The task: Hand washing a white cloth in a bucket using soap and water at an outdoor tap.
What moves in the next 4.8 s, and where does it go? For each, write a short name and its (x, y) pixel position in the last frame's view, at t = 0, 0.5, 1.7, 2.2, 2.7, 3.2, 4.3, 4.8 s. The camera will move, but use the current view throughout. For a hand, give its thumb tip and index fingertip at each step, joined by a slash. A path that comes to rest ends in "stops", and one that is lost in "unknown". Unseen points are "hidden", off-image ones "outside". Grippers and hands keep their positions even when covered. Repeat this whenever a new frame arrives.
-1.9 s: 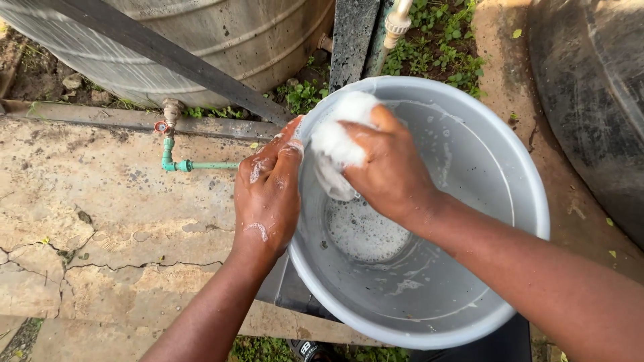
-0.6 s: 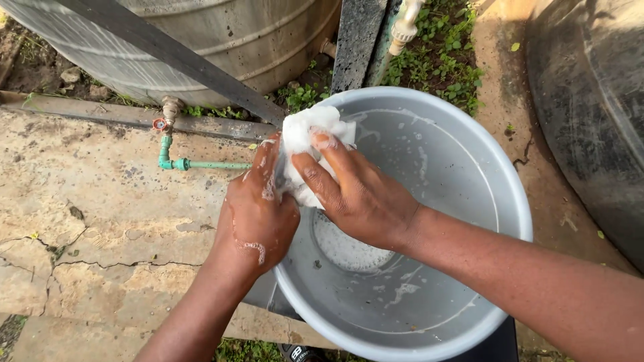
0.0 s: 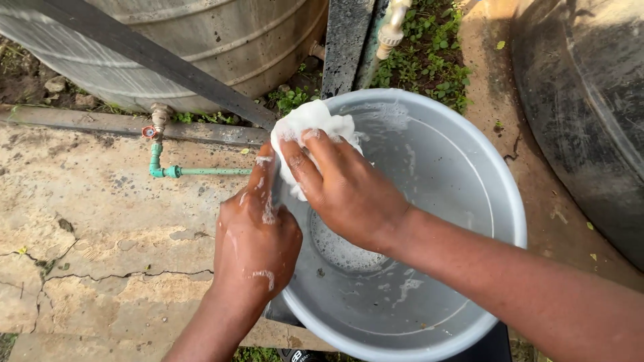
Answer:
white soapy cloth: (307, 136) (345, 114) (328, 147) (330, 151) (337, 156) (313, 178) (335, 154) (326, 204)
left hand: (276, 214)/(265, 142) (297, 185)/(267, 142) (316, 164)/(297, 130) (300, 117)/(297, 125) (301, 128)/(302, 124) (307, 129)/(302, 128) (308, 122)/(309, 127) (315, 117)/(312, 121)
right hand: (323, 168)/(307, 119) (351, 146)/(342, 87) (345, 173)/(329, 139) (336, 171)/(328, 147) (344, 173)/(332, 141) (316, 199)/(304, 177) (349, 164)/(346, 135) (329, 200)/(324, 186)

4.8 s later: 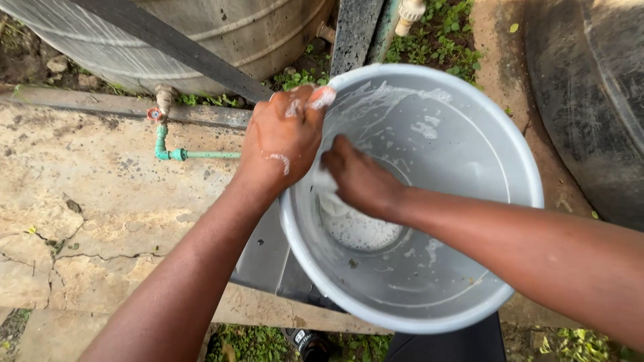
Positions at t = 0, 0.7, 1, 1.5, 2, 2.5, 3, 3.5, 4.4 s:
white soapy cloth: (327, 187) (336, 194) (336, 203) (367, 208) (350, 167) (347, 193) (356, 191) (336, 199) (372, 168)
grey plastic bucket: (410, 199) (412, 198) (409, 195) (408, 189) (416, 191) (413, 193) (416, 194) (409, 194) (422, 150)
left hand: (320, 96)/(316, 101) (321, 96)/(318, 106) (310, 106)/(308, 115) (313, 100)/(309, 114) (322, 98)/(317, 114) (324, 99)/(320, 109) (322, 99)/(318, 111) (319, 100)/(314, 113) (342, 77)/(331, 101)
right hand: (330, 182)/(326, 169) (332, 199)/(336, 166) (364, 237)/(326, 201) (368, 223)/(375, 206) (341, 217)/(327, 192) (359, 192)/(339, 183) (368, 190)/(351, 180) (354, 205)/(334, 196) unknown

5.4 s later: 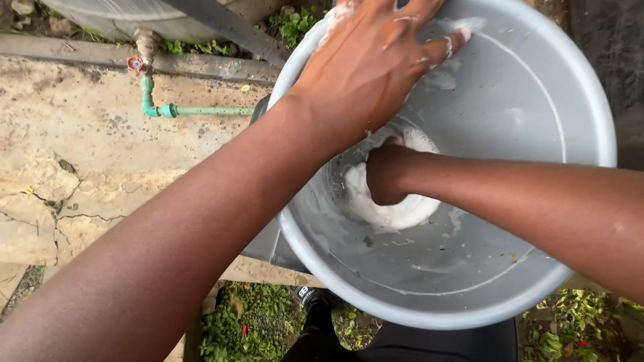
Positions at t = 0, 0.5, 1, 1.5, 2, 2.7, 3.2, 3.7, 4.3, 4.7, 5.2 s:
white soapy cloth: (372, 191) (377, 203) (391, 204) (372, 237) (433, 252) (499, 42) outside outside outside outside outside
grey plastic bucket: (441, 161) (445, 173) (448, 167) (455, 174) (440, 166) (458, 166) (449, 175) (415, 168) (418, 165) (419, 173) (409, 173)
left hand: (402, 59)/(451, 36) (426, 48)/(495, 17) (437, 39)/(485, 17) (437, 33)/(503, 4) (398, 33)/outside (379, 105)/(435, 18) (430, 71)/outside (413, 53)/outside (386, 61)/outside (430, 60)/(424, 24) (431, 53)/(430, 18)
right hand: (386, 190)/(384, 178) (361, 190)/(348, 177) (375, 194)/(370, 180) (372, 233)/(335, 186) (429, 243)/(368, 211) (447, 98)/outside outside (496, 20)/outside (476, 30)/outside (482, 27)/outside (476, 36)/outside

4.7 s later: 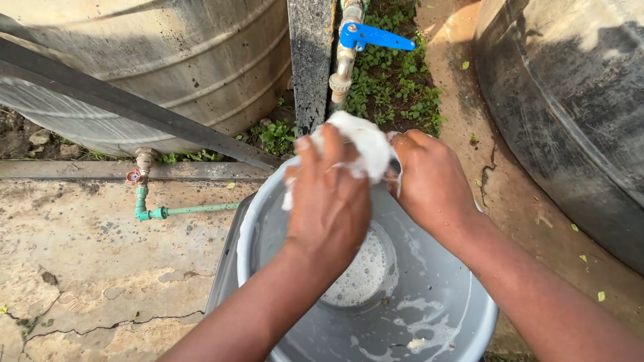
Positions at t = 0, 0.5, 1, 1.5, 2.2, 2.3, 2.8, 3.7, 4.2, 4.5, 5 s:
white soapy cloth: (354, 149) (354, 149) (361, 145) (365, 147) (361, 143) (361, 142) (362, 145) (365, 147) (385, 160) (382, 172) (370, 136)
grey plastic bucket: (366, 269) (362, 270) (362, 261) (365, 251) (363, 242) (364, 245) (365, 247) (368, 256) (393, 249) (393, 249) (361, 252)
left hand: (354, 189)/(348, 166) (353, 186)/(350, 164) (348, 185)/(345, 149) (354, 191)/(359, 144) (354, 194)/(355, 131) (354, 190)/(352, 130) (353, 194)/(351, 135) (354, 192)/(349, 135) (383, 201)/(366, 137) (396, 216)/(381, 186) (302, 166)/(300, 147)
right hand: (386, 165)/(387, 144) (387, 168)/(389, 143) (389, 167)/(386, 146) (394, 161)/(388, 149) (394, 162)/(387, 147) (394, 164)/(388, 151) (393, 165)/(386, 147) (390, 182)/(390, 139) (407, 208)/(407, 118) (373, 229)/(384, 135) (360, 185)/(369, 115)

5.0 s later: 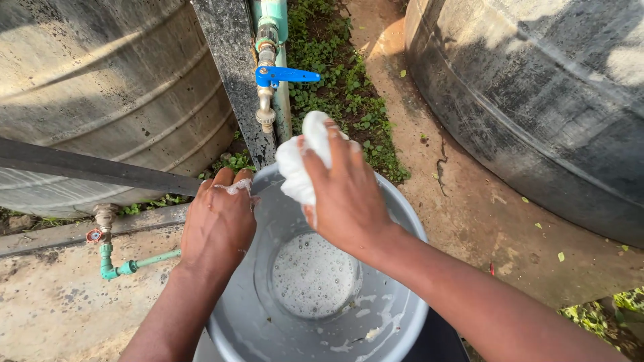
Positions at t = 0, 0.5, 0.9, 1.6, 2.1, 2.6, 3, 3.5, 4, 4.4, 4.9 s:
white soapy cloth: (307, 161) (333, 162) (273, 179) (308, 166) (311, 163) (319, 164) (296, 173) (295, 173) (299, 163) (294, 177) (272, 179)
grey plastic bucket: (316, 271) (321, 268) (328, 270) (327, 268) (328, 265) (321, 268) (322, 269) (324, 269) (323, 267) (326, 280) (312, 281)
left hand: (252, 197)/(248, 180) (238, 216)/(232, 204) (261, 204)/(253, 195) (259, 218)/(244, 195) (256, 215)/(242, 191) (255, 222)/(240, 190) (252, 216)/(239, 188) (269, 201)/(249, 187) (264, 178)/(257, 178) (266, 193)/(254, 199) (220, 247)/(206, 229)
right hand: (307, 206)/(300, 142) (335, 200)/(332, 159) (296, 208)/(272, 162) (309, 202)/(290, 154) (311, 196)/(292, 154) (322, 199)/(308, 149) (313, 203)/(292, 152) (314, 202)/(289, 155) (319, 194)/(295, 151) (313, 205)/(288, 167) (281, 211)/(260, 167)

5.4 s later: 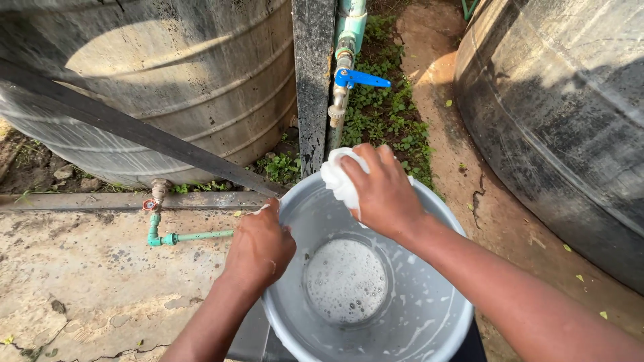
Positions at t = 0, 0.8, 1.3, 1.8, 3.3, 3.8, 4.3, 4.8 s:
white soapy cloth: (343, 176) (304, 182) (304, 182) (297, 217) (286, 274) (295, 225) (330, 291) (334, 294)
grey plastic bucket: (364, 269) (350, 271) (367, 260) (375, 270) (360, 262) (361, 254) (355, 252) (367, 258)
left hand: (282, 226)/(273, 212) (283, 217)/(268, 208) (275, 234)/(265, 224) (281, 228)/(273, 205) (260, 225)/(266, 224) (280, 221)/(249, 184) (264, 215)/(277, 167) (275, 224)/(288, 172)
right hand: (350, 207)/(338, 160) (319, 207)/(298, 176) (313, 211)/(291, 180) (302, 250)/(304, 202) (302, 316)/(282, 287) (292, 273)/(278, 218) (312, 295)/(302, 262) (314, 291)/(309, 263)

